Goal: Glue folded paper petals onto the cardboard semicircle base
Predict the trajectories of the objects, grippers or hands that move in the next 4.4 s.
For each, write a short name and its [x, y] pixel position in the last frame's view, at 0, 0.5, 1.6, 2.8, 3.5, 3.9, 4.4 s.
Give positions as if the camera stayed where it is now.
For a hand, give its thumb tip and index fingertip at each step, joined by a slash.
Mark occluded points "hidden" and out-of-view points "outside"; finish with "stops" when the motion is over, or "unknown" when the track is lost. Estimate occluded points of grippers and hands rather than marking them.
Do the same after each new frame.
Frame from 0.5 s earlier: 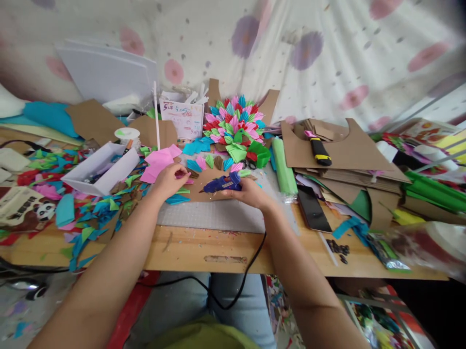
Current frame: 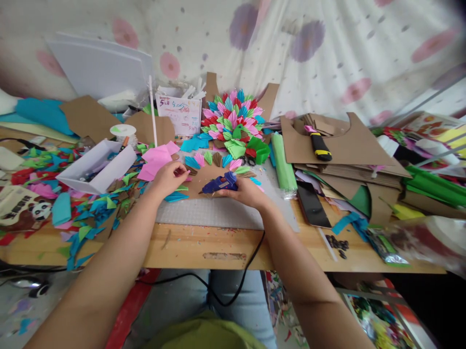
blue hot glue gun: [220, 184] [220, 183] [219, 183] [291, 160] [278, 171] [278, 175] [278, 175]
pink folded paper petal: [179, 172] [180, 172] [180, 172] [172, 165] [186, 172] [191, 180] [190, 178]
left hand: [190, 172]/[186, 175] [190, 172]/[187, 175] [190, 173]/[187, 176] [181, 161]/[179, 164] [195, 173]/[192, 176] [199, 179]/[198, 180] [193, 180]/[196, 179]
right hand: [218, 193]/[218, 183] [218, 193]/[218, 184] [217, 194]/[215, 182] [281, 163]/[283, 165] [269, 170]/[284, 165] [221, 179]/[219, 178] [200, 179]/[198, 178]

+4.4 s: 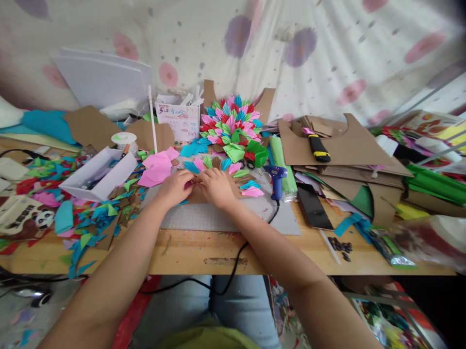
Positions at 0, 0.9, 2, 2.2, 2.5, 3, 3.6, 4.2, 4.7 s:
pink folded paper petal: [190, 183] [190, 185] [186, 198] stops
left hand: [192, 185]/[196, 184] [193, 178]/[190, 174] [178, 171]/[175, 170] stops
right hand: [200, 184]/[198, 183] [202, 185]/[199, 186] [202, 196]/[200, 198] stops

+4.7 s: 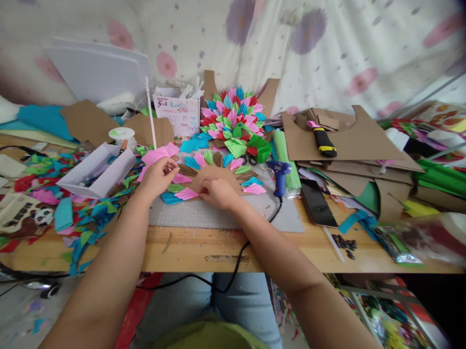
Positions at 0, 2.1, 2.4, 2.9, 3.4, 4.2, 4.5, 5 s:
blue paper petal piece: hidden hidden hidden hidden [188, 144] [189, 128] [226, 157] [220, 181]
left hand: [179, 169]/[177, 169] [156, 164]/[156, 159] [157, 163]/[157, 159] [160, 159]/[157, 155] [186, 154]/[187, 154] [196, 142]/[195, 132] [218, 173]/[223, 164] [210, 183]/[217, 182]
right hand: [202, 192]/[201, 193] [202, 193]/[201, 194] [205, 189]/[204, 190] [225, 174]/[225, 177] [226, 168]/[231, 178] [230, 162]/[234, 171] [227, 162]/[230, 158] [223, 182]/[217, 169]

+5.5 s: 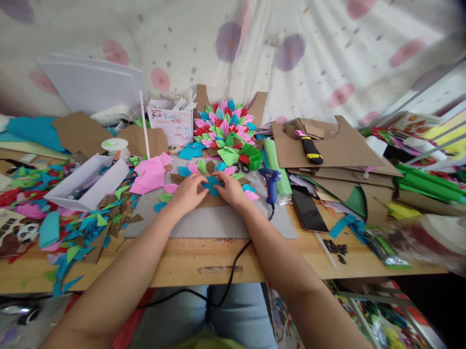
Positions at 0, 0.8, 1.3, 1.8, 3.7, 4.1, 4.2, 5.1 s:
blue paper petal piece: [211, 185] [214, 177] [213, 178] [206, 165] [211, 182] [210, 180] [206, 179] [192, 155]
blue paper petal piece: hidden [191, 151] [187, 147] [181, 142] [190, 150] [176, 137] [182, 152] [189, 181]
left hand: [204, 188]/[207, 184] [186, 158]/[185, 159] unknown
right hand: [216, 187]/[211, 176] [219, 180]/[216, 179] [218, 181]/[215, 179] [204, 170]/[202, 162] [217, 181]/[215, 176] [215, 179]/[214, 171] [211, 177]/[210, 170] [198, 154]/[198, 152]

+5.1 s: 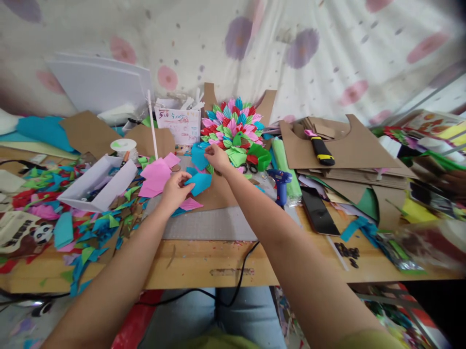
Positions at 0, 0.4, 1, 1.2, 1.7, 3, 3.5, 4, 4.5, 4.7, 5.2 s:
blue paper petal piece: [198, 182] [202, 183] [216, 189] [213, 177] [219, 189] stops
right hand: [207, 154]/[206, 152] [211, 175]/[212, 172] [225, 182]/[225, 175] [219, 185]/[224, 173] [227, 184]/[221, 179] [225, 191]/[220, 192] stops

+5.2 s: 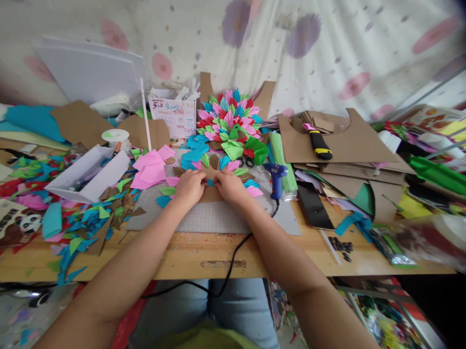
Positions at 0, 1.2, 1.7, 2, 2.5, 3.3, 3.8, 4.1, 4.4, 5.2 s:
left hand: [205, 183]/[206, 183] [205, 184]/[204, 182] [211, 185]/[211, 179] [207, 181]/[208, 182] [208, 181]/[212, 175] [210, 180]/[206, 183] [206, 179]/[204, 181] [204, 179]/[196, 183] [200, 179]/[196, 182] [209, 182]/[201, 184]

